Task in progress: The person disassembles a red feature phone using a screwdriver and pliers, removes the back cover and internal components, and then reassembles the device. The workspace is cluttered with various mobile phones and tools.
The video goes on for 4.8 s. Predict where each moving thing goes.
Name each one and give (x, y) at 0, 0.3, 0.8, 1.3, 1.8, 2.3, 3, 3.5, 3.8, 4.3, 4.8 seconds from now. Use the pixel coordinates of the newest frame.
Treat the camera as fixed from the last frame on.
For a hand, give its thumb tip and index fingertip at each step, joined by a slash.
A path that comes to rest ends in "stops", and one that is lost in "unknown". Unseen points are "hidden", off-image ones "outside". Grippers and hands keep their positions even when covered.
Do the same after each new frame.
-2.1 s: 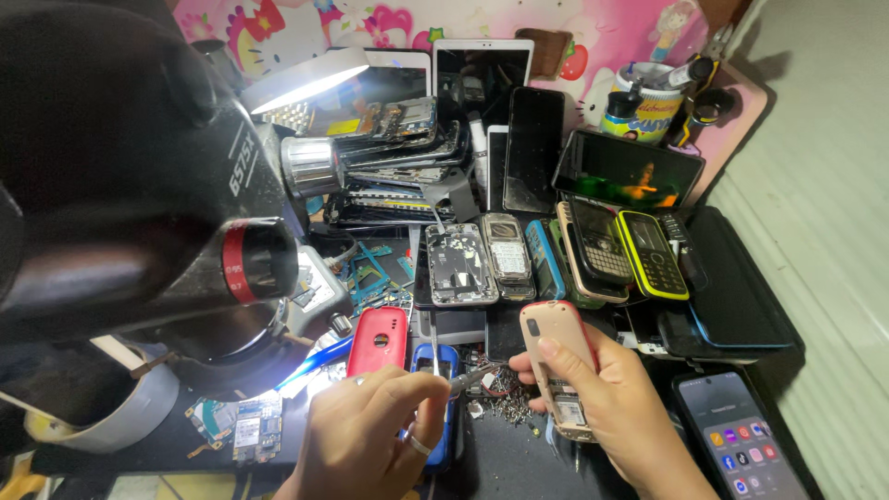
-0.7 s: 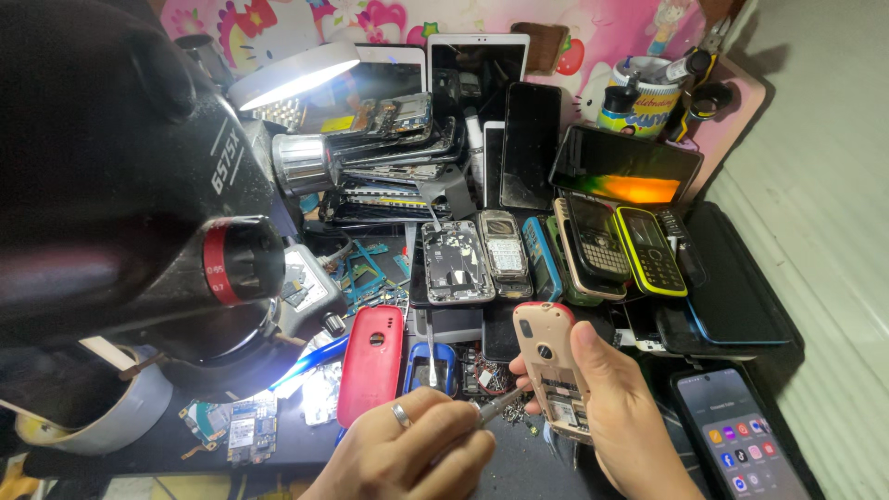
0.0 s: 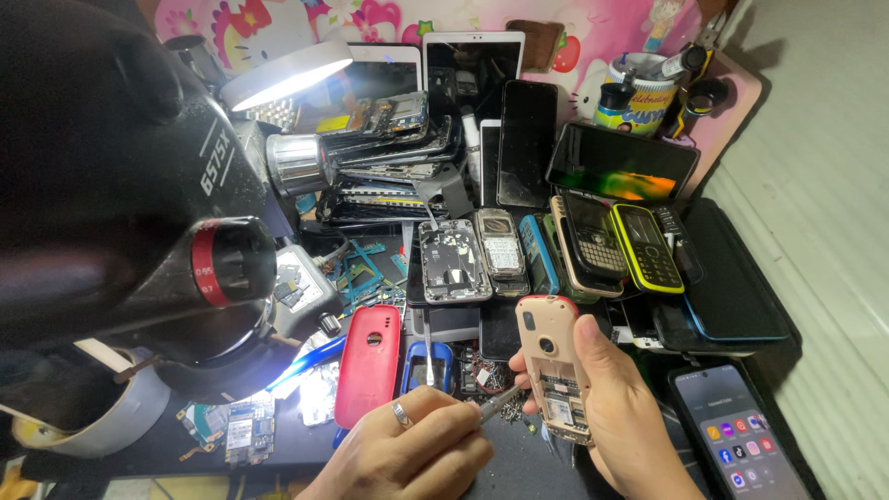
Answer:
small metal screwdriver: (488, 410) (484, 403) (478, 397) (482, 402) (477, 403) (473, 396) (487, 394) (486, 395) (487, 390) (490, 388) (473, 387)
left hand: (473, 458)/(476, 441) (469, 451)/(467, 436) (465, 430)/(457, 425) (458, 448)/(463, 431) (455, 430)/(459, 419) (459, 421)/(459, 405) (449, 427)/(463, 406) (462, 429)/(473, 395) (467, 423)/(468, 394) (463, 421)/(464, 389) (453, 400)/(448, 383)

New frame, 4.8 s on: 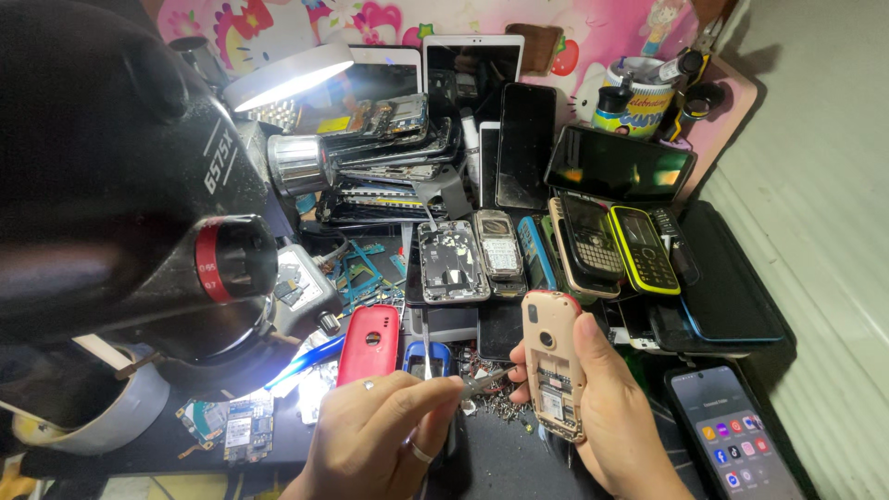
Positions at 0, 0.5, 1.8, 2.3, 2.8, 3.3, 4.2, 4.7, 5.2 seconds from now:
red and beige feature phone: (554, 364) (536, 372) (530, 378) (530, 376) (528, 379) (521, 380) (527, 378) stops
small metal screwdriver: (472, 387) (483, 390) (489, 411) (502, 416) (504, 422) (497, 415) stops
left hand: (452, 400)/(448, 383) (458, 414)/(463, 392) (468, 435)/(469, 422) (472, 444)/(478, 432) (474, 458)/(483, 448) (470, 419)/(473, 411) (477, 428)/(474, 403) (471, 433)/(474, 413) (475, 430)/(474, 414)
right hand: (595, 316)/(531, 330) (573, 326)/(515, 329) (565, 328)/(503, 329) (563, 331)/(503, 335) (557, 335)/(502, 347) (551, 335)/(499, 352) (559, 329)/(507, 347) stops

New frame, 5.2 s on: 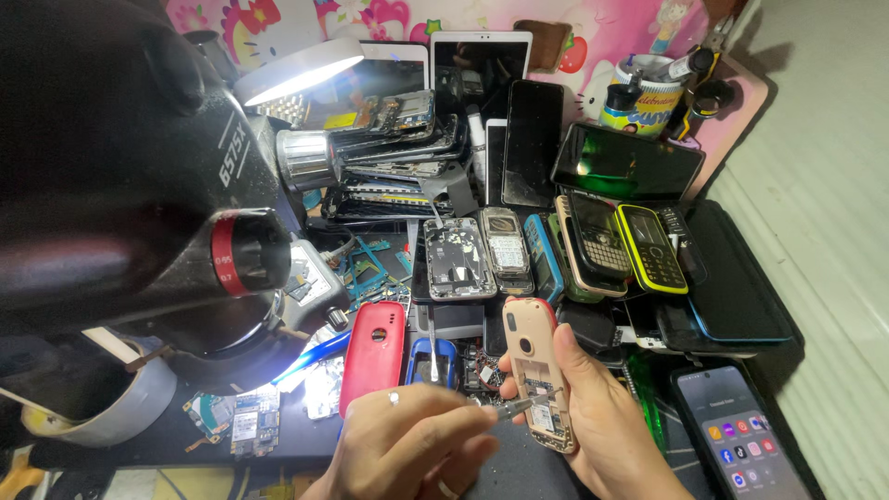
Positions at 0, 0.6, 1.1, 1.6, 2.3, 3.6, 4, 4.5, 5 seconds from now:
red and beige feature phone: (539, 372) (544, 370) (540, 373) (538, 374) (537, 375) (576, 355) (549, 367) stops
left hand: (483, 427)/(483, 411) (467, 416)/(464, 398) (471, 419)/(471, 403) (477, 422)/(475, 406) (477, 422)/(477, 408) (460, 415)/(465, 400) (480, 437)/(482, 417) (480, 440)/(485, 417) (488, 443)/(486, 413)
right hand: (572, 325)/(516, 347) (580, 327)/(519, 342) (574, 330)/(515, 341) (571, 331)/(513, 340) (573, 334)/(515, 343) (624, 314)/(562, 295) (593, 320)/(525, 321) (591, 322)/(524, 328) (589, 321)/(527, 328)

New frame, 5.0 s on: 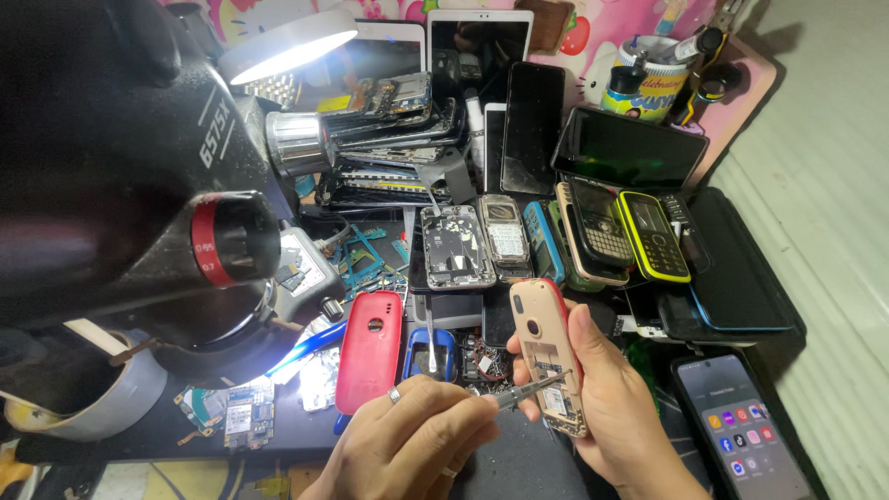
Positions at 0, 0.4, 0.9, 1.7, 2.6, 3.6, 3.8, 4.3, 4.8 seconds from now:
red and beige feature phone: (547, 356) (543, 357) (542, 356) (560, 354) (561, 359) (585, 338) stops
small metal screwdriver: (510, 397) (510, 397) (505, 398) (469, 372) (471, 377) (510, 420) (511, 425) (516, 420) (521, 415)
left hand: (486, 434)/(483, 404) (482, 431)/(481, 399) (475, 420)/(474, 404) (447, 391)/(447, 378) (450, 400)/(449, 387) (481, 443)/(489, 435) (483, 455)/(488, 445) (482, 462)/(494, 442) (494, 450)/(505, 424)
right hand: (589, 310)/(526, 317) (584, 310)/(521, 318) (582, 312)/(522, 319) (569, 329)/(535, 311) (579, 310)/(528, 311) (641, 287)/(553, 276) (638, 290)/(551, 281) (636, 297)/(558, 292) (634, 300)/(557, 301)

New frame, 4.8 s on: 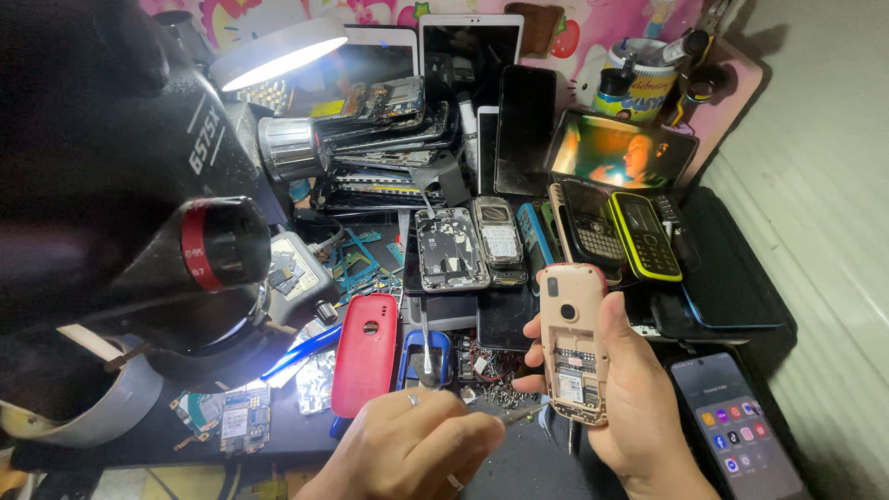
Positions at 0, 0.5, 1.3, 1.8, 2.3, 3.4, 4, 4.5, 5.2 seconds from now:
red and beige feature phone: (574, 343) (571, 344) (575, 343) (578, 341) (579, 342) (581, 339) (581, 341) (581, 340) (592, 335)
small metal screwdriver: (513, 415) (515, 417) (513, 416) (513, 411) (517, 411) (505, 410) (507, 411) (513, 414) (487, 393)
left hand: (486, 451)/(497, 425) (485, 445)/(493, 420) (488, 454)/(493, 421) (482, 457)/(496, 416) (473, 449)/(493, 411) (473, 421)/(477, 408) (472, 421)/(478, 410) (473, 451)/(489, 420) (460, 409)/(459, 397)
right hand: (624, 299)/(548, 301) (621, 302)/(547, 303) (624, 301)/(554, 290) (627, 300)/(555, 290) (628, 300)/(554, 292) (637, 291)/(555, 281) (636, 293)/(555, 280) (639, 292)/(557, 279) (641, 295)/(565, 285)

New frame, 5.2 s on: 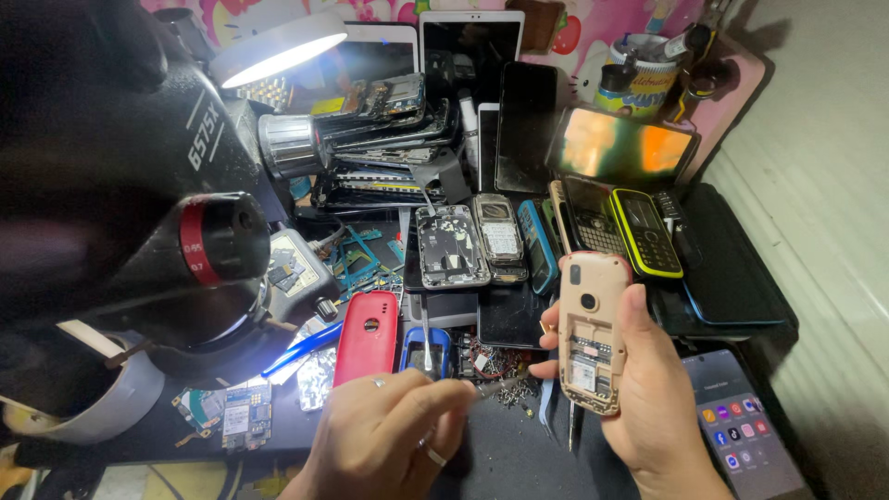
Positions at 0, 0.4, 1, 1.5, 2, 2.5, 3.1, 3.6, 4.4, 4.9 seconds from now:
red and beige feature phone: (593, 332) (536, 360) (561, 345) (553, 346) (554, 345) (557, 348) (562, 346) stops
small metal screwdriver: (488, 390) (490, 384) (486, 385) (529, 432) (531, 437) (530, 443) (527, 429) (530, 434) (536, 426) (535, 425)
left hand: (460, 405)/(459, 393) (462, 411)/(470, 394) (462, 409)/(460, 393) (494, 451)/(506, 446) (500, 471)/(513, 456) (503, 482)/(513, 467) (494, 458)/(513, 448) (493, 448)/(507, 440) (510, 458)/(507, 431) (503, 438)/(503, 423)
right hand: (643, 292)/(566, 282) (565, 328)/(513, 331) (604, 295)/(533, 303) (601, 293)/(525, 293) (598, 295)/(527, 302) (606, 297)/(530, 299) (611, 303)/(536, 309) (618, 298)/(542, 304) (610, 293)/(539, 285) (615, 291)/(542, 282)

